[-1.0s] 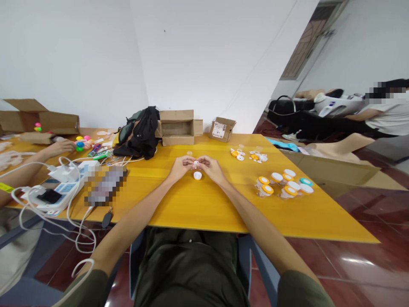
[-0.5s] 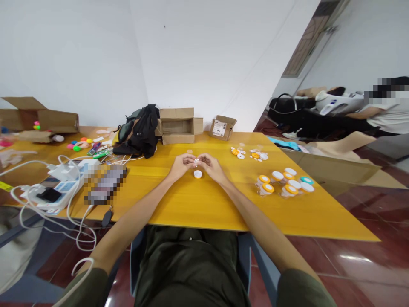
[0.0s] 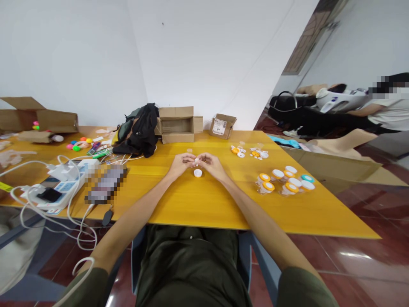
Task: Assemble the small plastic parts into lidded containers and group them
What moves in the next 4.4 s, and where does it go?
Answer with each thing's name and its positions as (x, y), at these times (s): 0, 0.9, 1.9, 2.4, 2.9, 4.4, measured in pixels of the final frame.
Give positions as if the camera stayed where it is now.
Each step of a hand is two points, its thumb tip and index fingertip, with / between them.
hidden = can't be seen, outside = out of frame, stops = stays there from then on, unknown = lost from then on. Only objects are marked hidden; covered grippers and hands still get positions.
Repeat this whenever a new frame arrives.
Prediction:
right hand: (194, 161)/(196, 161) (202, 156)/(205, 157) (196, 159)/(198, 159) stops

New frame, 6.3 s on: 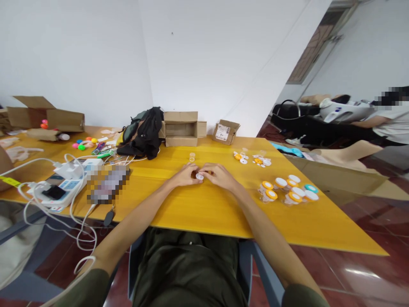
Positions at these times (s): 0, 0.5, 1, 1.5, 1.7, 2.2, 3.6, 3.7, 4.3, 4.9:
round white and orange lid: (199, 177) (199, 177) (199, 177) (200, 176) (200, 177) (200, 175) (204, 165) (204, 166) (206, 165) (206, 168)
small white plastic insert: (199, 173) (199, 174) (199, 175) (200, 174) (201, 174) (200, 172) (199, 165) (200, 166) (200, 164) (201, 168)
left hand: (202, 182)/(197, 178) (201, 180)/(199, 177) (201, 181)/(201, 177) (202, 181)/(198, 177) (202, 181)/(199, 177) (203, 180)/(201, 176) (203, 169)/(202, 162) (202, 165)/(200, 165) (203, 168)/(202, 164) (202, 170)/(202, 169)
right hand: (200, 173)/(196, 177) (199, 172)/(196, 175) (197, 172)/(198, 173) (202, 173)/(197, 177) (201, 173)/(198, 176) (202, 164)/(204, 173) (203, 169)/(204, 166) (202, 170)/(204, 165) (205, 169)/(204, 164) (205, 173)/(204, 167)

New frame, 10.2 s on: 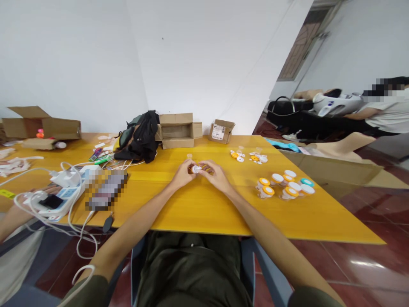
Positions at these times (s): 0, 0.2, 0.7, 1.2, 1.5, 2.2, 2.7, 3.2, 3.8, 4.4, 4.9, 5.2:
left hand: (198, 173)/(197, 169) (199, 175)/(197, 171) (203, 177)/(198, 170) (202, 174)/(200, 168) (199, 167)/(199, 163) (201, 172)/(199, 166) (200, 172)/(200, 169) (199, 167)/(199, 169) (200, 166)/(198, 168) (201, 165)/(199, 169) (201, 167)/(201, 166) (202, 170)/(203, 167)
right hand: (197, 170)/(196, 167) (197, 170)/(195, 171) (199, 168)/(201, 176) (196, 171)/(199, 168) (199, 169)/(199, 165) (199, 170)/(197, 168) (199, 170)/(198, 169) (196, 173)/(197, 170) (199, 171)/(197, 169) (198, 169)/(199, 171) (200, 164)/(201, 170) (199, 162)/(202, 171)

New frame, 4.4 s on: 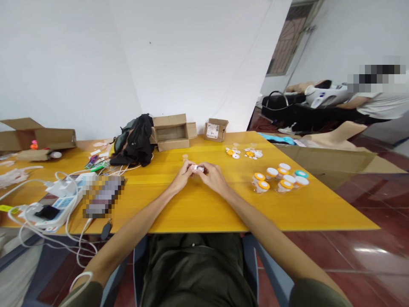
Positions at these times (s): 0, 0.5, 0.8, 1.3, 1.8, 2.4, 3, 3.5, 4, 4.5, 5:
round white and orange lid: (195, 167) (196, 166) (197, 168) (194, 167) (173, 157) (183, 163) (188, 167) stops
small white plastic insert: (200, 169) (197, 170) (198, 171) (195, 172) (178, 156) (188, 161) (192, 167) stops
clear plastic cup: (185, 158) (185, 158) (185, 158) (185, 158) (185, 158) (193, 162) (194, 168) stops
left hand: (196, 165)/(195, 169) (196, 167)/(197, 166) (198, 170)/(199, 167) (199, 171)/(196, 167) (178, 157)/(174, 157) (185, 161)/(186, 162) (189, 165)/(190, 166) (188, 162)/(190, 171) stops
right hand: (194, 170)/(195, 172) (195, 164)/(197, 170) (195, 162)/(198, 171) (195, 162)/(196, 172) (182, 164)/(180, 157) (190, 164)/(190, 159) (191, 168)/(189, 166) (192, 170)/(188, 170) stops

